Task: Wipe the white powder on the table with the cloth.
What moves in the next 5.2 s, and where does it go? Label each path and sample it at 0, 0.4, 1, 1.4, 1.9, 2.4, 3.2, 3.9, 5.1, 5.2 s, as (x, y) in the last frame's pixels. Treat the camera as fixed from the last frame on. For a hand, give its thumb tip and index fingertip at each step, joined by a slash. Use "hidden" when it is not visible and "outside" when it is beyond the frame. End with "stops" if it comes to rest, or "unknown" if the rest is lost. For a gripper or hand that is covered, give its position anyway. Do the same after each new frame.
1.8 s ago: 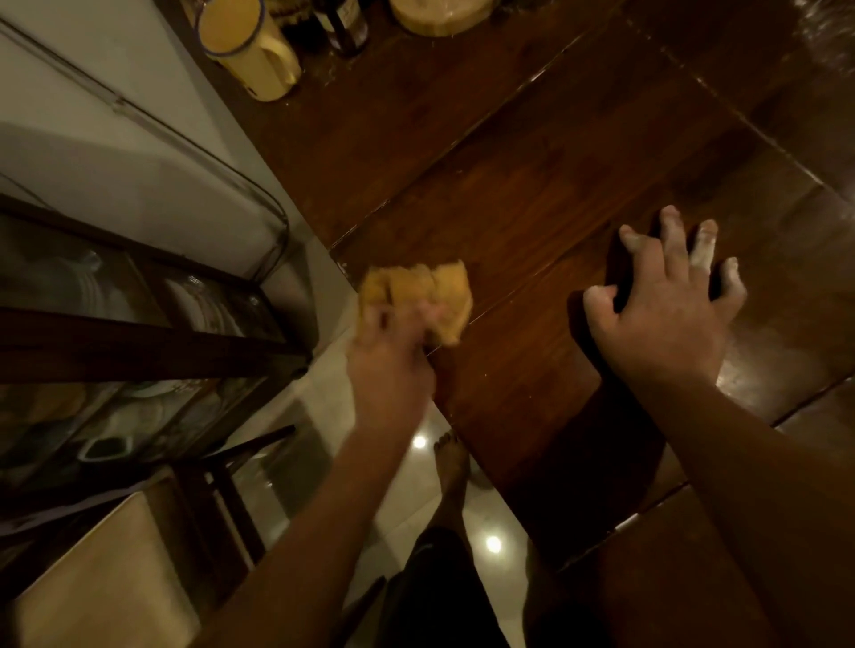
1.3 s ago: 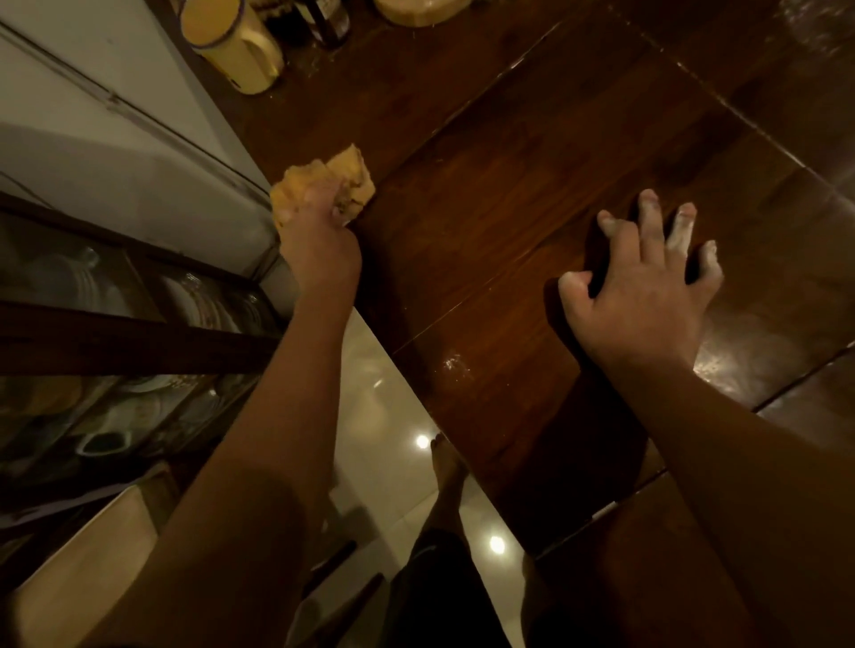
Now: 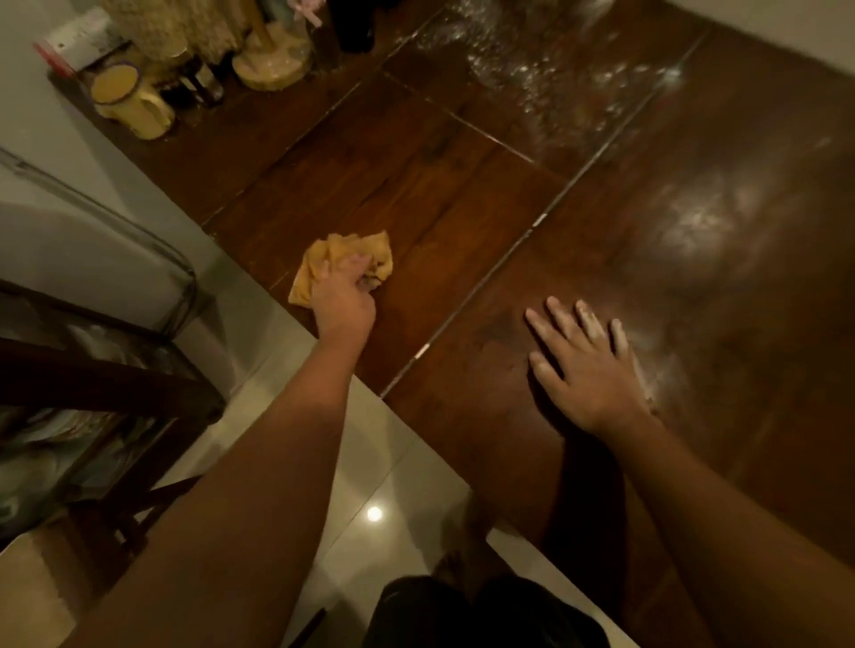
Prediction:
yellow cloth: (341, 262) (450, 414) (274, 240) (317, 306) (379, 295) (399, 224) (620, 497) (767, 609) outside outside
left hand: (359, 282)/(369, 256) (425, 454)/(468, 428) (259, 261)/(261, 241) (294, 330)/(328, 307) (380, 324)/(405, 297) (410, 253)/(429, 222) (611, 552)/(660, 522) outside/(811, 592) outside outside
right hand: (536, 351)/(534, 309) (602, 499)/(622, 438) (507, 438)/(510, 378) (506, 439)/(507, 378) (511, 429)/(508, 375) (519, 424)/(510, 375) (738, 610)/(745, 533) outside outside outside

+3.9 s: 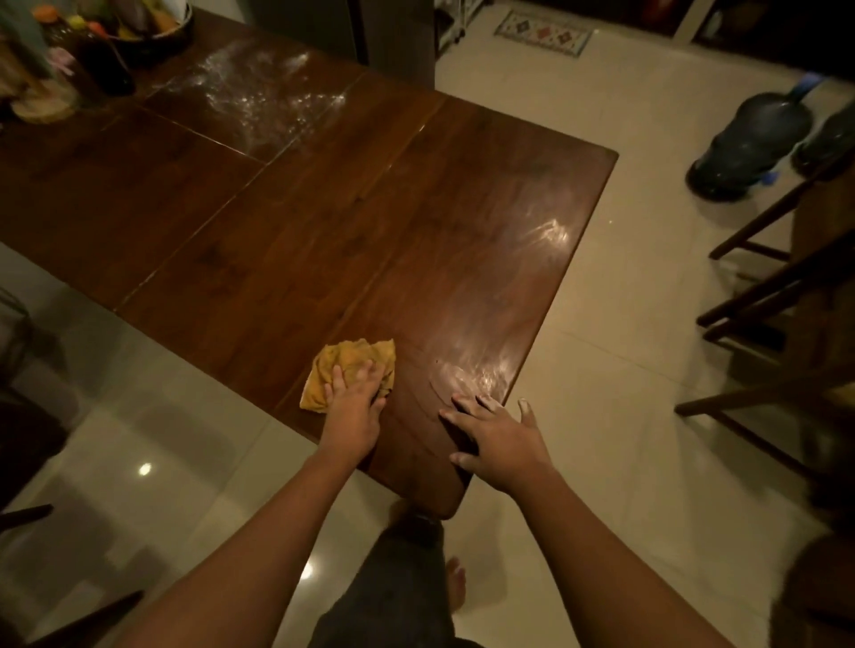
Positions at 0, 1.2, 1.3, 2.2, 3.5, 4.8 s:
yellow cloth: (347, 370) (489, 266) (495, 256) (433, 153) (364, 77) (290, 48)
left hand: (379, 393)/(378, 358) (518, 267)/(501, 247) (525, 253)/(504, 235) (455, 150)/(445, 139) (358, 122)/(337, 133) (323, 123)/(299, 131)
right hand: (452, 450)/(443, 403) (574, 221)/(554, 197) (582, 205)/(558, 187) (509, 132)/(480, 128) (390, 84)/(361, 84) (307, 53)/(289, 61)

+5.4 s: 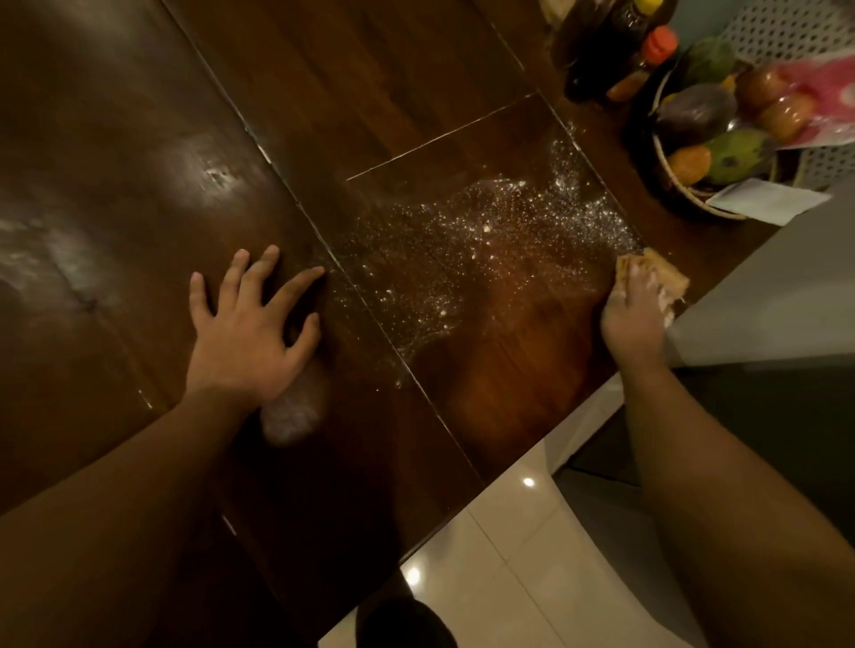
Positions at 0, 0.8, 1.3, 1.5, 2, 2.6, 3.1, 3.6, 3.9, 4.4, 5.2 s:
yellow cloth: (651, 278) (613, 192) (562, 130) (533, 157) (504, 144) (492, 97) (439, 110) (538, 193) (559, 264) (579, 270) (536, 191)
right hand: (624, 287)/(637, 263) (586, 213)/(589, 185) (550, 153)/(541, 133) (548, 183)/(525, 168) (520, 172)/(499, 152) (491, 135)/(478, 94) (443, 143)/(416, 118) (548, 223)/(529, 202) (563, 300)/(543, 275) (580, 307)/(562, 280) (521, 212)/(515, 184)

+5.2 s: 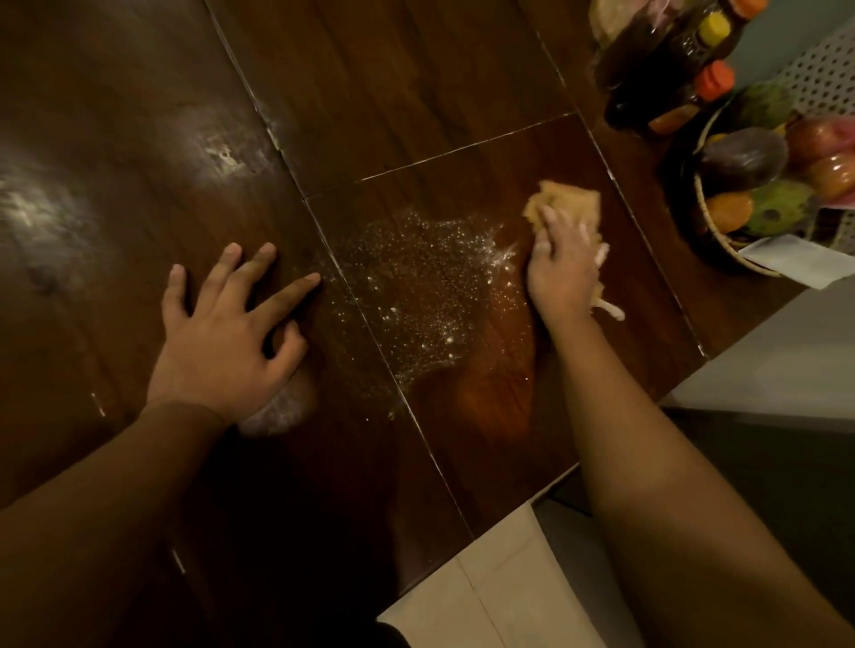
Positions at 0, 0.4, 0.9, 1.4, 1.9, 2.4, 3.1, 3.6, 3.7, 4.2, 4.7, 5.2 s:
yellow cloth: (565, 218) (499, 164) (419, 162) (392, 264) (399, 471) (395, 378) (418, 440) (452, 404) (478, 412) (495, 297) (352, 376) (346, 389)
left hand: (298, 326)/(311, 272) (298, 326)/(310, 272) (294, 319)/(275, 246) (278, 321)/(270, 244) (278, 319)/(274, 250) (280, 320)/(276, 250) (288, 319)/(284, 251) (295, 323)/(289, 255) (296, 322)/(288, 252) (296, 317)/(284, 246) (278, 308)/(268, 242) (275, 310)/(275, 248)
right hand: (545, 239)/(542, 207) (478, 186)/(486, 148) (424, 197)/(405, 157) (409, 307)/(355, 282) (434, 499)/(383, 501) (422, 407)/(377, 389) (417, 482)/(383, 459) (454, 454)/(414, 418) (481, 459)/(454, 422) (507, 324)/(482, 297) (365, 406)/(340, 398) (348, 439)/(325, 417)

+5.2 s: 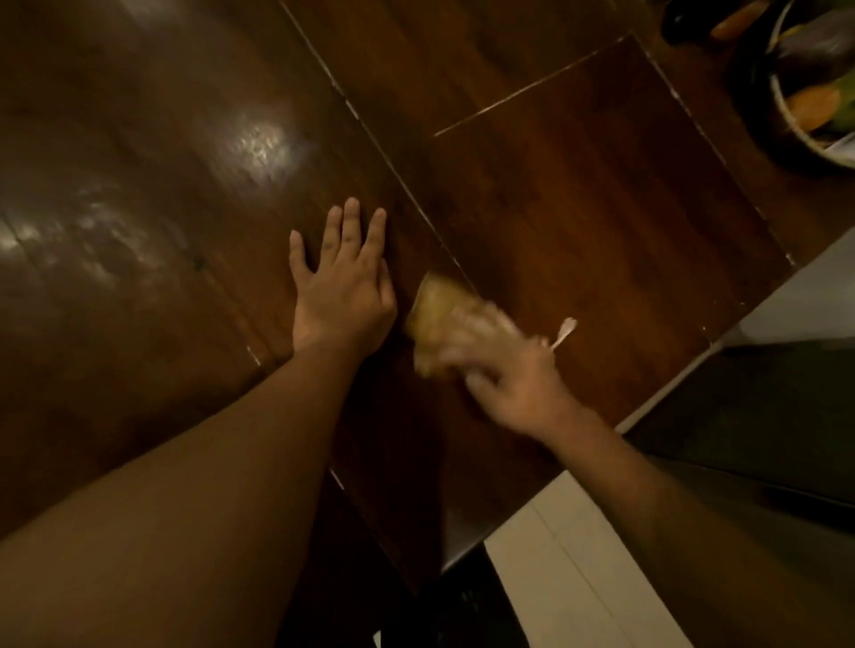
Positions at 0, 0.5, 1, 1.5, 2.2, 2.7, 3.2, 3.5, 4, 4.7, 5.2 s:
yellow cloth: (452, 326) (549, 317) (709, 263) (776, 226) (723, 126) (728, 129) (638, 102) (514, 341) (481, 262) (327, 321) (244, 568)
left hand: (381, 262)/(374, 206) (387, 263)/(380, 207) (429, 302)/(452, 251) (427, 292)/(452, 248) (419, 291)/(448, 254) (416, 291)/(441, 254) (416, 289)/(441, 254) (407, 282)/(438, 241) (346, 363)/(370, 323) outside outside
right hand: (460, 369)/(436, 353) (536, 358)/(523, 322) (683, 286)/(690, 260) (751, 244)/(763, 212) (700, 132)/(708, 108) (725, 145)/(735, 117) (625, 128)/(610, 101) (538, 380)/(498, 363) (463, 295)/(447, 262) (314, 356)/(301, 317) (278, 598)/(219, 592)

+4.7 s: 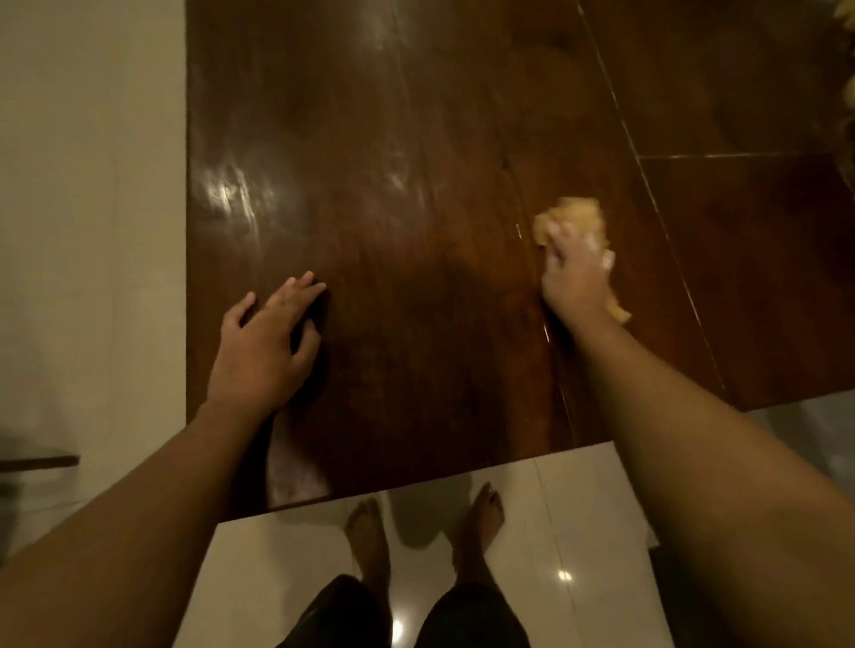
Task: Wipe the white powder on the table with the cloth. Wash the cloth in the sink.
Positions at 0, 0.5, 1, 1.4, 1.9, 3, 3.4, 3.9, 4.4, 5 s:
yellow cloth: (573, 231) (480, 350) (422, 298) (530, 347) (340, 397) (401, 497) outside hidden hidden hidden
left hand: (309, 322)/(318, 280) (307, 326)/(318, 291) (311, 326)/(315, 282) (346, 360)/(367, 306) (311, 336)/(337, 279) (352, 395)/(380, 337) outside unknown
right hand: (553, 252)/(548, 227) (489, 386)/(458, 358) (421, 331)/(396, 304) (524, 385)/(500, 354) (326, 439)/(294, 414) (410, 512)/(411, 467) unknown

